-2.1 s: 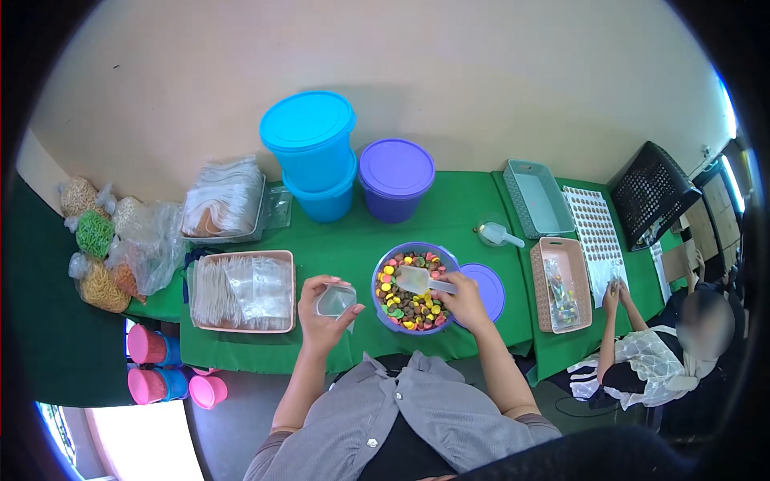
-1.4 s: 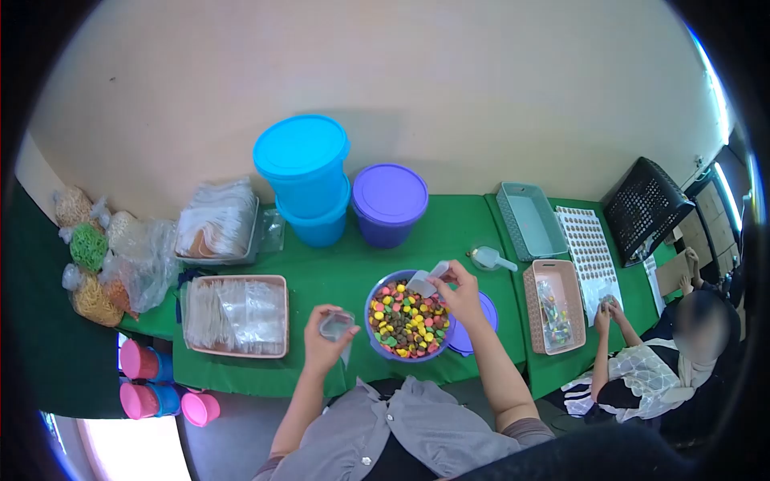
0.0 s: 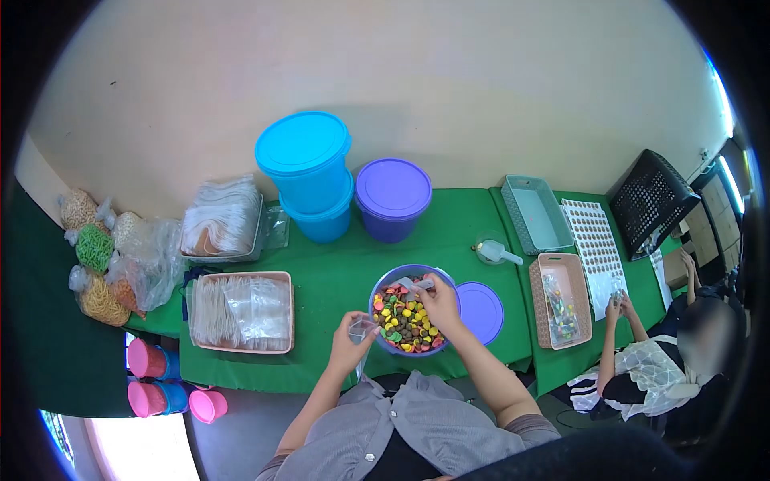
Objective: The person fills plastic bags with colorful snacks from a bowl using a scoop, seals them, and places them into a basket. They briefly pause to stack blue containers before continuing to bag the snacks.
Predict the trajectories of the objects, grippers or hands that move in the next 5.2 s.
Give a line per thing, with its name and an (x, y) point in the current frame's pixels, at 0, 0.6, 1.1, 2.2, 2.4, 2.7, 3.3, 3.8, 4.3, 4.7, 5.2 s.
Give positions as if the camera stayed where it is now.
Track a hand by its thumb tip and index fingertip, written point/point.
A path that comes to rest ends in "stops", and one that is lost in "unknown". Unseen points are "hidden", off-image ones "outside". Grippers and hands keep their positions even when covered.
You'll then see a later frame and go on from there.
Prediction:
clear plastic scoop: (411, 285) (415, 292) (416, 299) (425, 306) (427, 307) (424, 309) (431, 312) (463, 310) (439, 324) (445, 316) (454, 313)
clear plastic zip bag: (361, 334) (358, 336) (356, 340) (359, 330) (349, 333) (350, 333) (362, 331) (363, 317) (365, 314) (372, 316) (378, 323)
left hand: (378, 331)/(366, 318) (377, 333)/(364, 320) (375, 336)/(364, 323) (395, 333)/(384, 304) (391, 334)/(390, 304) (394, 329)/(392, 303) (407, 330)/(403, 305) (386, 314)/(371, 297) (380, 318)/(369, 300) (388, 322)/(376, 303) (393, 328)/(382, 307)
right hand: (417, 288)/(423, 289) (420, 287)/(424, 285) (416, 295)/(419, 293) (449, 293)/(449, 294) (449, 293)/(453, 295) (444, 297)/(448, 300) (445, 302)/(450, 306) (478, 297)/(480, 304) (449, 319)/(449, 321) (468, 307)/(465, 311) (480, 304)/(479, 308)

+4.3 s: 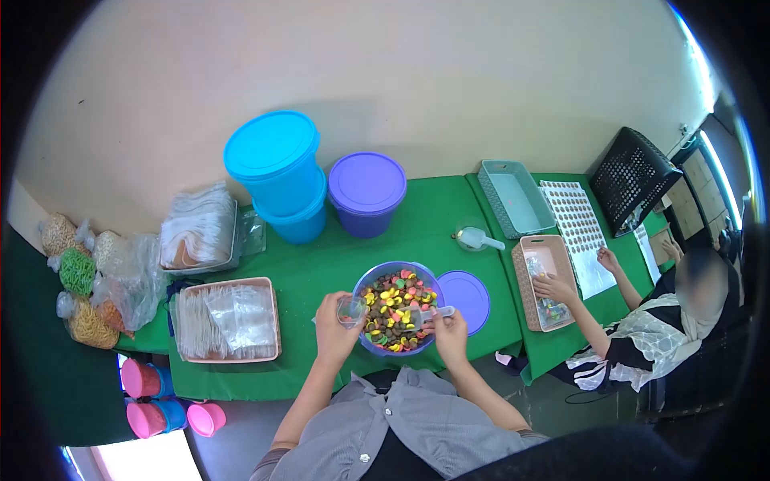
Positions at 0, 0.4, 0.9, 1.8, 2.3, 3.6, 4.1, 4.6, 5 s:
clear plastic scoop: (425, 316) (430, 307) (439, 304) (429, 317) (420, 313) stops
clear plastic zip bag: (346, 313) (354, 314) (360, 321) (367, 335) (365, 372) (505, 338) (564, 303) stops
left hand: (364, 316)/(350, 298) (372, 318)/(357, 300) (377, 325)/(364, 304) (400, 341)/(394, 313) (366, 340)/(341, 304) (463, 331)/(465, 333) (368, 330)/(351, 322) (265, 334)/(247, 332) (258, 330)/(253, 332)
right hand: (434, 310)/(435, 312) (453, 296)/(450, 300) (465, 292)/(464, 297) (455, 298)/(455, 304) (441, 318)/(445, 316) (510, 323)/(498, 324) (544, 282)/(553, 275) (487, 287)/(489, 269) (484, 284)/(484, 273)

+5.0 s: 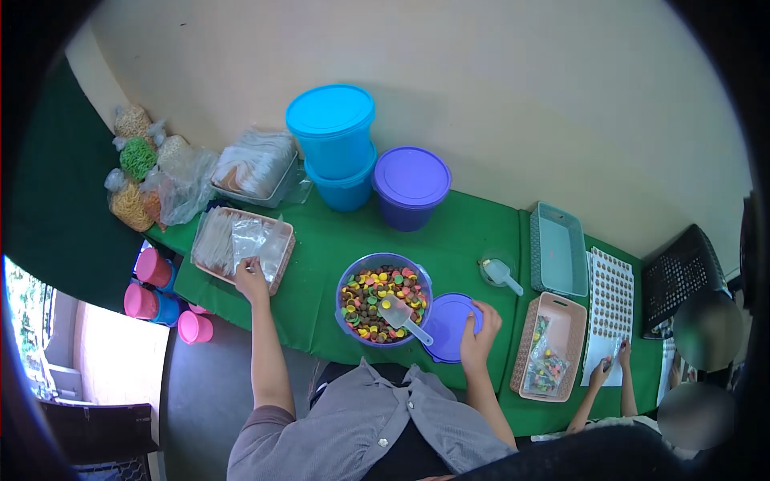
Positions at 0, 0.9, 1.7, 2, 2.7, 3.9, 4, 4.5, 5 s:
clear plastic scoop: (401, 315) (401, 315) hidden hidden hidden (428, 285) (416, 280) (417, 286) (417, 291)
clear plastic zip bag: (250, 242) (389, 296) (406, 327) (404, 330) (379, 335) (317, 315) stops
left hand: (260, 263)/(256, 263) (395, 336)/(393, 307) (408, 342)/(421, 324) (420, 347)/(424, 317) (392, 334)/(374, 311) (331, 303)/(315, 283) stops
right hand: (472, 315)/(478, 304) (450, 311)/(456, 292) (418, 338)/(425, 315) (425, 335)/(429, 331) (396, 362)/(412, 304) (443, 285)/(440, 276) (429, 287)/(427, 279) (428, 282)/(424, 280) (424, 285)/(420, 285)

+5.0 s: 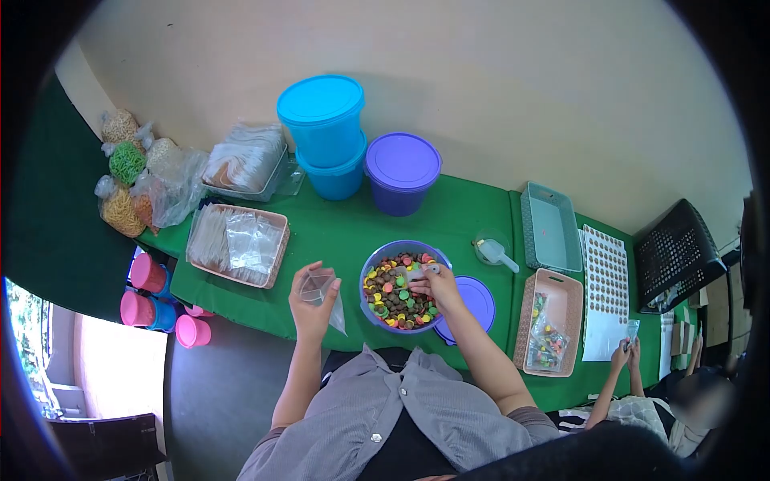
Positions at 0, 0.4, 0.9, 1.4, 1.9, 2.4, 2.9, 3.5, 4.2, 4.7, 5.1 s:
clear plastic scoop: (415, 273) (417, 269) (439, 280) (457, 289) (429, 288) stops
clear plastic zip bag: (324, 296) (339, 300) (389, 296) (412, 285) (412, 266) (450, 303) (544, 283) (552, 305) (556, 301) hidden hidden
clear plastic zip bag: hidden hidden hidden hidden hidden hidden hidden (253, 240) (339, 200) (425, 303) (430, 301)
left hand: (338, 283)/(320, 264) (356, 290)/(337, 267) (416, 307)/(412, 269) (421, 304)/(423, 268) (382, 261)/(379, 242) (433, 293)/(426, 292) (348, 241)/(347, 231) (263, 268)/(245, 258) (331, 237)/(321, 242) (431, 301)/(423, 287) (429, 308)/(426, 292)
right hand: (422, 266)/(419, 266) (452, 261)/(442, 262) (482, 266)/(472, 267) (486, 284)/(486, 280) (454, 283)/(461, 273) (446, 298)/(443, 292) (567, 293)/(565, 286) (553, 298)/(572, 293) (502, 274)/(495, 266) (441, 307)/(438, 297) (450, 305)/(447, 283)

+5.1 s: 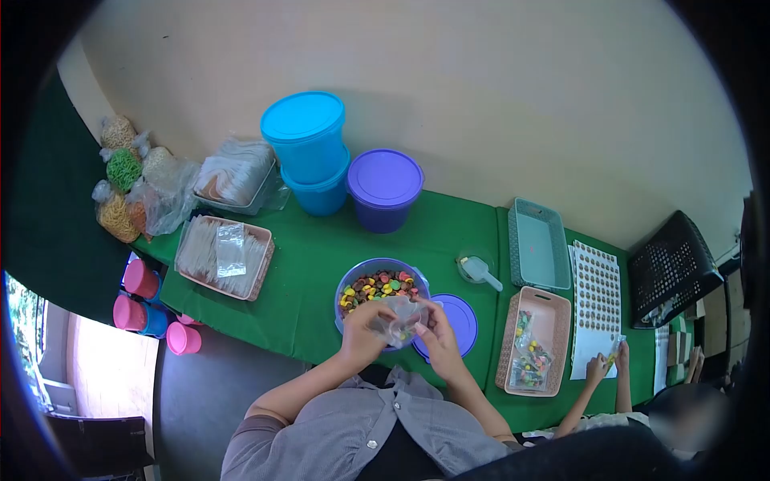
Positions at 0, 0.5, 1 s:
clear plastic zip bag: (398, 321) (399, 332) (371, 323)
left hand: (397, 328)/(393, 312) (409, 344)/(406, 330) (379, 324)/(363, 306)
right hand: (416, 326)/(416, 304) (415, 337)/(429, 301) (385, 351)/(395, 307)

